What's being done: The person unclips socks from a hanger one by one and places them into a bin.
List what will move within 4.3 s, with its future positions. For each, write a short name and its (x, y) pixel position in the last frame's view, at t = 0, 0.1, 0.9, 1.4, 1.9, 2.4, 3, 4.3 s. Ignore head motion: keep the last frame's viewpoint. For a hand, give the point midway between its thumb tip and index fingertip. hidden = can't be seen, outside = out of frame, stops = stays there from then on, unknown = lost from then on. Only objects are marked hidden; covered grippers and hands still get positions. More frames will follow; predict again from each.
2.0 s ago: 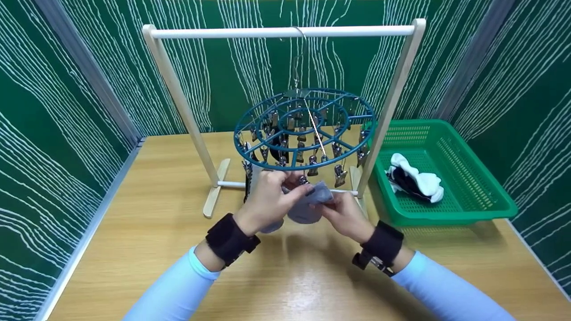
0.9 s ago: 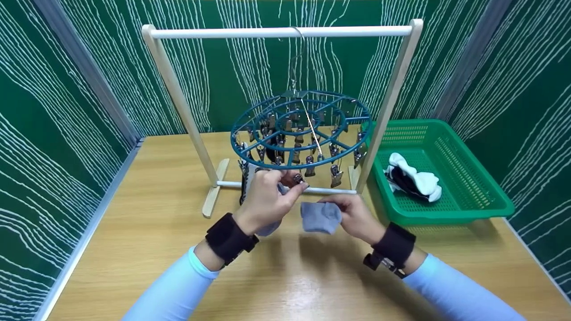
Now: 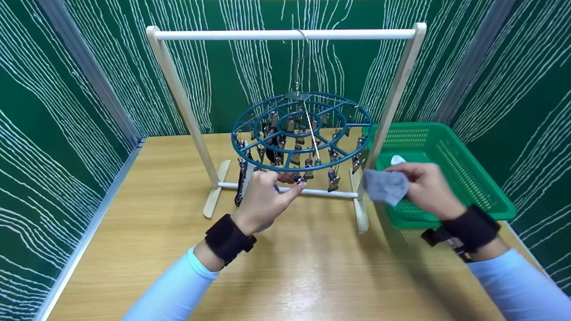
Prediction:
gray sock: (385, 186) (394, 180) (414, 153) (413, 155) (393, 167) (392, 168) (412, 177) (412, 177)
right hand: (396, 177) (406, 171) (431, 140) (434, 151) (414, 172) (411, 175) (410, 146) (346, 162)

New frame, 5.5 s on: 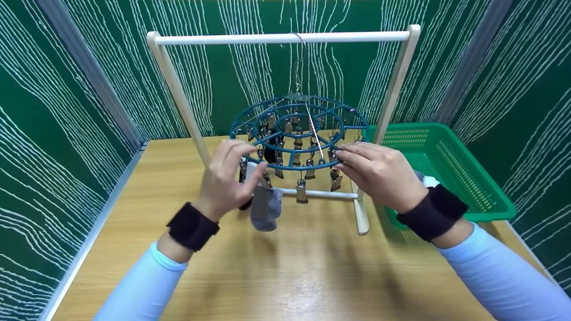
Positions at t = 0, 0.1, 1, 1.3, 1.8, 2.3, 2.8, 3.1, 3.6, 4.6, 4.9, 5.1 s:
left hand: (274, 157) (271, 151) (276, 163) (281, 166) (297, 169) (307, 168) (302, 168) (309, 183) (321, 180) stops
right hand: (347, 160) (348, 160) (357, 153) (360, 148) (340, 162) (339, 161) (343, 160) (345, 158) (346, 159) (350, 161) (354, 174) (352, 192)

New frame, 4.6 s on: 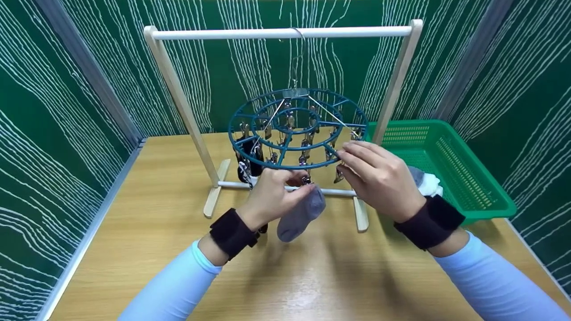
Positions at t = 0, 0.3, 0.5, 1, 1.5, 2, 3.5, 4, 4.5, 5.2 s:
gray sock: (302, 214) (302, 214) (302, 214) (302, 214) (302, 213) (303, 214) (346, 208) (388, 177) (418, 150) (430, 155)
right hand: (350, 159) (354, 173) (352, 191) (333, 209) (314, 209) (315, 208) (357, 199) (400, 169) (439, 149) (449, 147)

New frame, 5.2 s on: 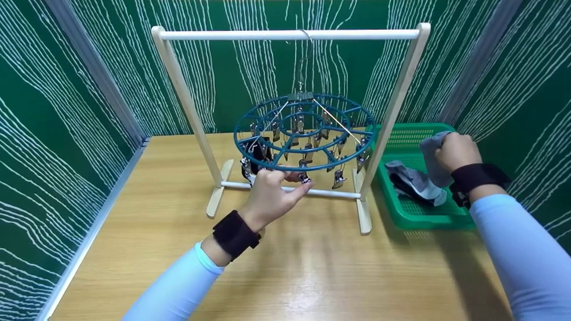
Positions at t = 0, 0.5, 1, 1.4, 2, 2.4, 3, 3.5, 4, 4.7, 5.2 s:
gray sock: (434, 159) (425, 186) (409, 175) (432, 187) stops
left hand: (319, 182) (318, 183) (320, 183) (321, 183) (321, 182) (321, 182) (323, 183) (321, 184) (320, 186) (267, 148) (269, 154)
right hand: (453, 151) (431, 170) (421, 181) (417, 173) (414, 146) (397, 146) (352, 168) (340, 165) (344, 163) (353, 161) (359, 160)

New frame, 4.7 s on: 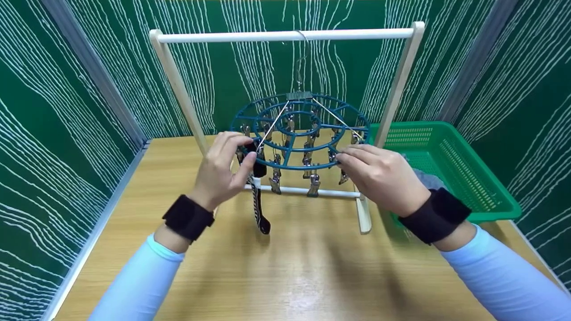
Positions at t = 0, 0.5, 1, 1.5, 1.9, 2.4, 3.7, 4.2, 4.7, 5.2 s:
left hand: (264, 147) (266, 154) (269, 154) (282, 158) (295, 163) (305, 164) (323, 182) stops
right hand: (349, 159) (356, 159) (361, 155) (361, 151) (341, 160) (346, 155) (360, 153) (361, 157) (350, 188) (334, 204)

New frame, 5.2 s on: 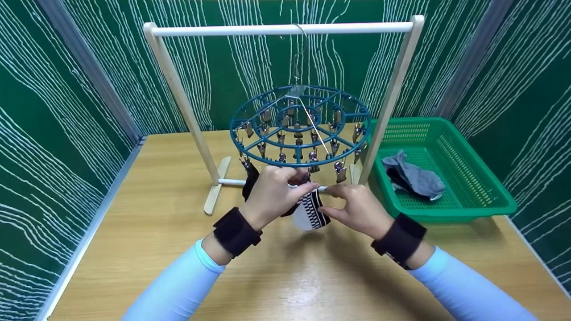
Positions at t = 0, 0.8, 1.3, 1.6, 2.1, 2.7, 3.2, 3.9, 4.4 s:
black and white patterned sock: (310, 210) (313, 206) (315, 206) (317, 221) (340, 213) (379, 185) (412, 156) (416, 143) (400, 163)
right hand: (332, 199) (320, 207) (323, 208) (335, 205) (355, 195) (398, 167) (432, 139) (440, 128) (426, 152)

